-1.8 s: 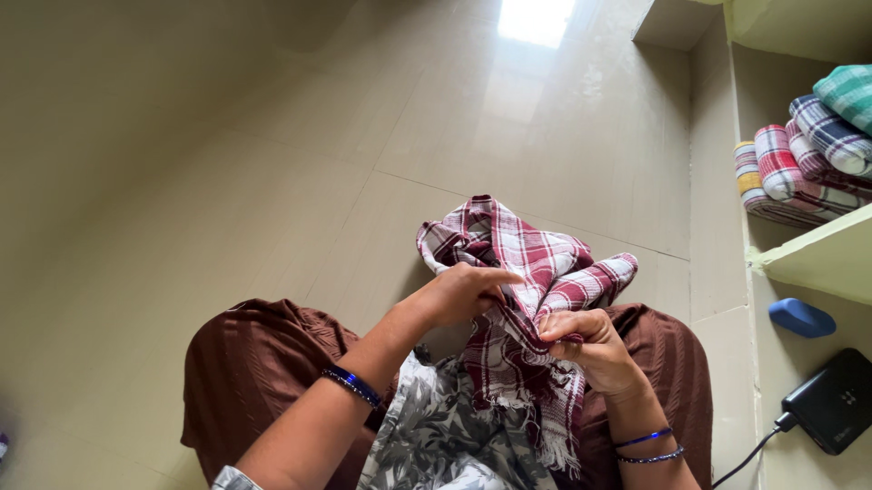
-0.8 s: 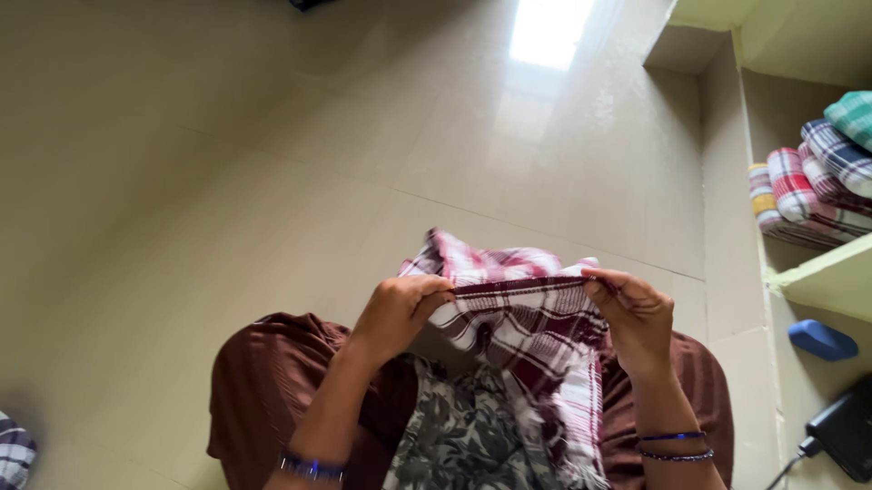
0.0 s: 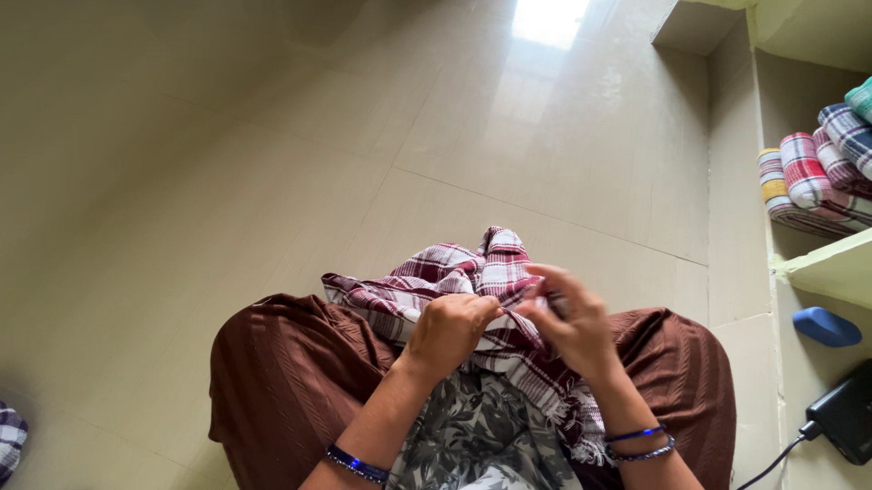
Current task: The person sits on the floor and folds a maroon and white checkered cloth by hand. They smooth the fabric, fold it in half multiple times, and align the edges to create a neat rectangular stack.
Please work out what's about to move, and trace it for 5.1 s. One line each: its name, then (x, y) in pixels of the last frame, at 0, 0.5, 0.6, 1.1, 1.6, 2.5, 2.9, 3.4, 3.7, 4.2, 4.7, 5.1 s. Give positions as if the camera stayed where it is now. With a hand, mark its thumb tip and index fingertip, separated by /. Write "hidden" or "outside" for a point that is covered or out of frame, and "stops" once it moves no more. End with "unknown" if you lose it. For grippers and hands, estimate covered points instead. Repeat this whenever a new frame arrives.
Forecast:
maroon and white checkered cloth: (484, 297) (479, 293) (480, 292) (521, 296) (541, 302) (545, 271) (579, 228) (578, 232) (559, 240) (524, 180) (523, 74) (511, 247)
left hand: (498, 310)/(491, 311) (500, 317)/(491, 316) (491, 314)/(484, 313) (491, 328)/(476, 324) (432, 334)/(425, 320) (348, 225)/(356, 212) (240, 97)/(225, 93) (183, 14)/outside outside outside outside (232, 46)/(241, 38)
right hand: (529, 304)/(537, 268) (507, 325)/(499, 303) (516, 319)/(509, 303) (623, 271)/(625, 262) (670, 272)/(672, 263) (686, 174)/(689, 161) outside outside outside outside outside (811, 11)/(779, 32)

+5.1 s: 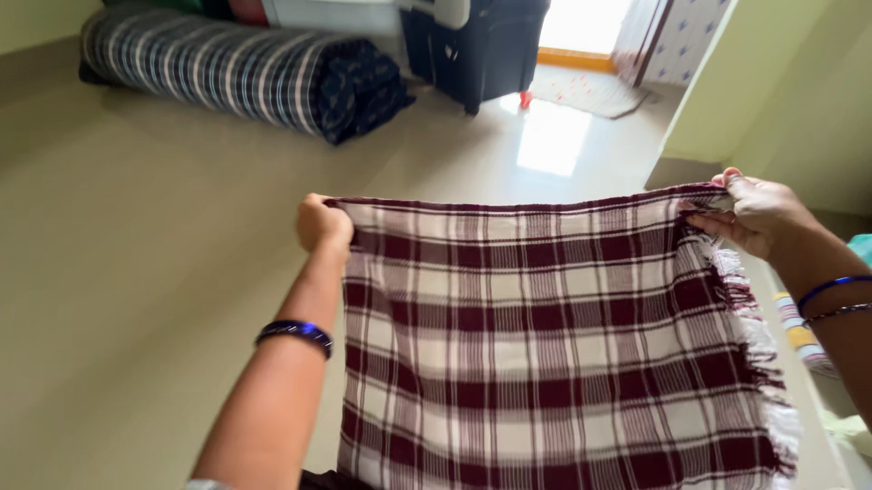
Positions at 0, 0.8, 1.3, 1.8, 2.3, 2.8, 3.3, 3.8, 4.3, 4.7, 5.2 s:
maroon and white checkered cloth: (545, 347) (541, 305) (552, 347) (554, 326) (578, 340) (565, 340) (560, 340) (559, 340) (557, 358) stops
left hand: (325, 204)/(331, 198) (378, 360)/(390, 348) (427, 464)/(438, 444) (433, 449)/(428, 433) (453, 416)/(455, 381) (436, 422)/(442, 373) (439, 447)/(440, 373) (444, 458)/(442, 369) (432, 450)/(435, 375) (449, 446)/(437, 376) (436, 412)/(444, 373)
right hand: (738, 163)/(721, 176) (769, 345)/(765, 348) (652, 427)/(648, 419) (661, 411)/(678, 423) (459, 390)/(459, 372) (498, 379)/(522, 356) (556, 366)/(576, 349) (632, 354)/(654, 349) (630, 414)/(678, 377) (625, 420)/(672, 382) (628, 427)/(678, 382)

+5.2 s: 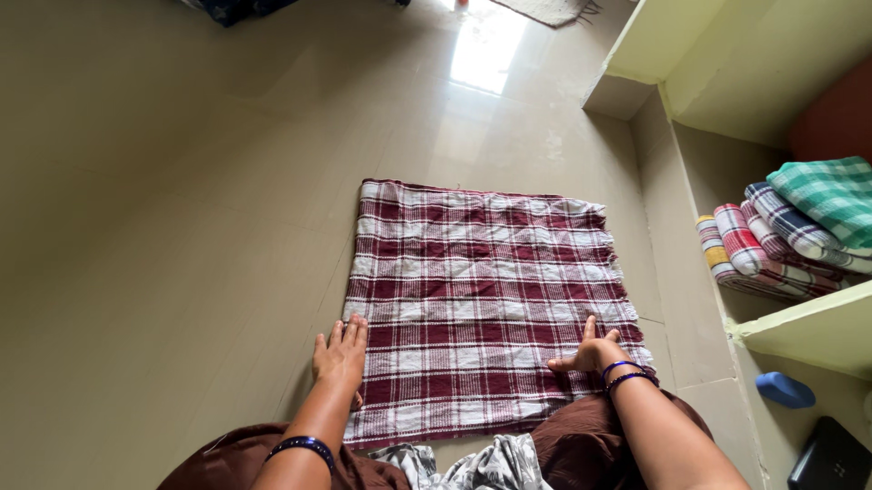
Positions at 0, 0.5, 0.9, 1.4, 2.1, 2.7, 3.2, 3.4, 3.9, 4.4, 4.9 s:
maroon and white checkered cloth: (488, 302) (482, 306) (496, 295) (495, 284) (487, 279) (479, 280) (480, 283) (478, 288) (480, 296) (490, 313) (477, 308)
left hand: (351, 362)/(361, 318) (366, 386)/(356, 322) (354, 339)/(345, 300) (340, 340)/(318, 309) (347, 346)/(332, 311) (341, 353)/(338, 295) (341, 354)/(337, 294) (354, 369)/(337, 299) (374, 393)/(356, 350) (359, 349)/(364, 289) (355, 339)/(346, 289)
right hand: (548, 364)/(597, 319) (539, 359)/(596, 309) (454, 340)/(441, 322) (367, 333)/(354, 301) (354, 307)/(354, 273) (439, 280)/(454, 251) (541, 262)/(568, 251) (549, 270)/(580, 258) (549, 314)/(582, 289) (451, 310)/(456, 281) (385, 305)/(396, 266)

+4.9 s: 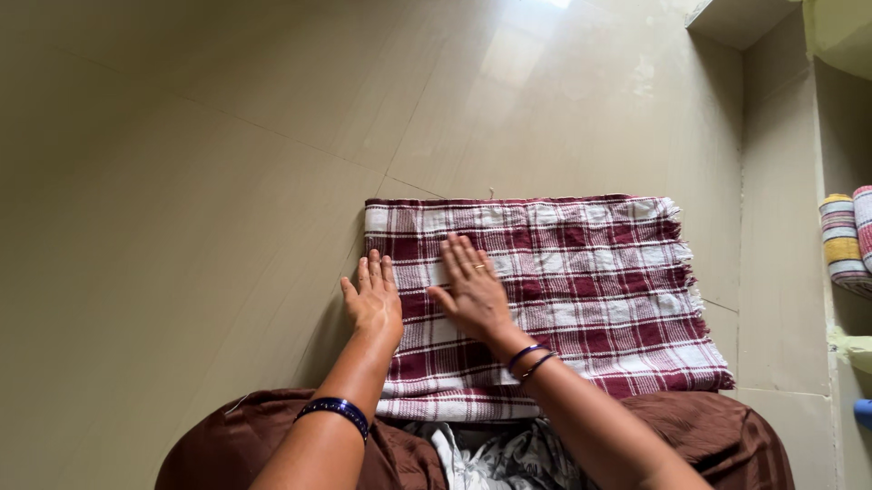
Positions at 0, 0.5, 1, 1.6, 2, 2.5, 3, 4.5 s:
left hand: (389, 315)/(383, 255) (385, 319)/(381, 258) (417, 337)/(385, 267) (389, 318)/(379, 242) (399, 338)/(368, 242) (397, 349)/(367, 243) (395, 348)/(368, 240) (440, 369)/(425, 259)
right hand: (430, 285)/(448, 239) (557, 249)/(580, 218) (615, 256)/(646, 234) (417, 276)/(404, 244) (414, 277)/(427, 230) (496, 251)/(513, 212) (572, 228)/(596, 196) (568, 258)/(602, 246)

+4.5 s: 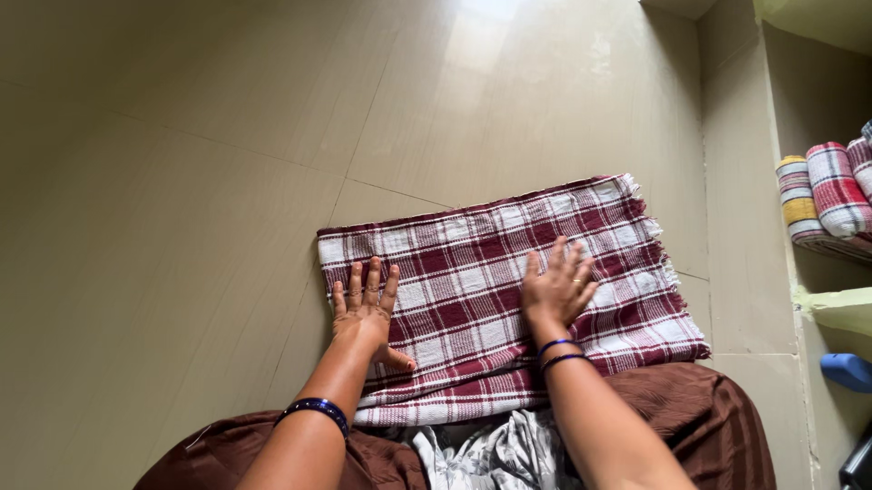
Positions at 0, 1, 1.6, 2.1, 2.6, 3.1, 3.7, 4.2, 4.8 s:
maroon and white checkered cloth: (504, 299) (509, 262) (501, 275) (497, 266) (529, 252) (510, 251) (505, 255) (505, 256) (517, 245)
left hand: (413, 375)/(390, 266) (430, 337)/(403, 246) (415, 359)/(392, 251) (413, 353)/(394, 244) (410, 277)/(408, 208) (419, 365)/(408, 258) (420, 368)/(406, 260) (439, 300)/(393, 240) (456, 245)/(430, 217)
right hand: (534, 251)/(567, 236) (498, 222)/(528, 196) (503, 258)/(541, 242) (608, 235)/(650, 240) (622, 203)/(661, 209) (420, 280)/(446, 245) (592, 252)/(629, 250) (553, 267)/(599, 234) (505, 300)/(546, 238)

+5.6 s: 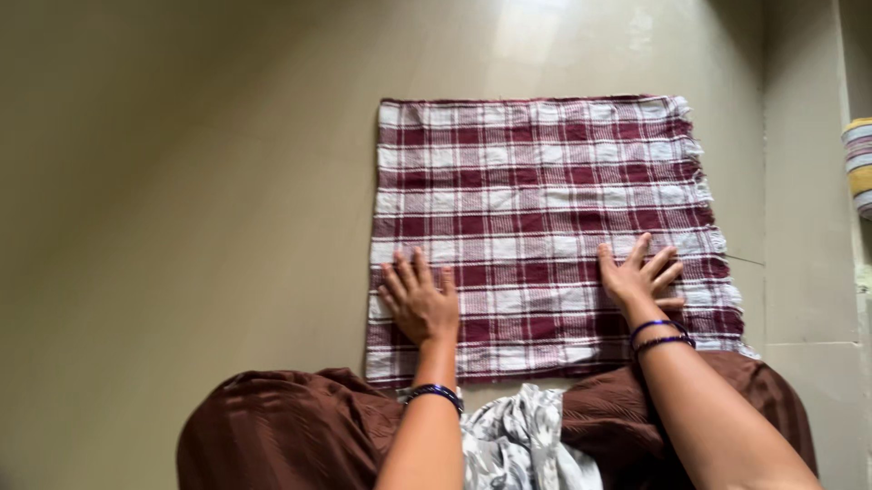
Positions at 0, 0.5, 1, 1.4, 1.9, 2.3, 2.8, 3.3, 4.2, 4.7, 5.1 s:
maroon and white checkered cloth: (545, 235) (544, 226) (532, 224) (543, 225) (545, 228) (544, 236) (591, 262) (595, 260) (607, 383) (562, 321) (822, 91)
left hand: (446, 268)/(416, 246) (453, 272)/(424, 253) (436, 288)/(407, 269) (419, 288)/(390, 275) (409, 295)/(376, 288) (390, 323)/(363, 313) (514, 332)/(505, 317) (470, 339)/(527, 342) (210, 294)/(228, 266) (262, 115)/(269, 109) outside
right hand: (601, 245)/(649, 229) (581, 233)/(633, 230) (544, 282)/(598, 288) (639, 269)/(679, 301) (724, 267)/(755, 307) (647, 302)/(722, 277) (500, 385)/(506, 326) (537, 320)/(520, 324) outside outside/(864, 66) outside

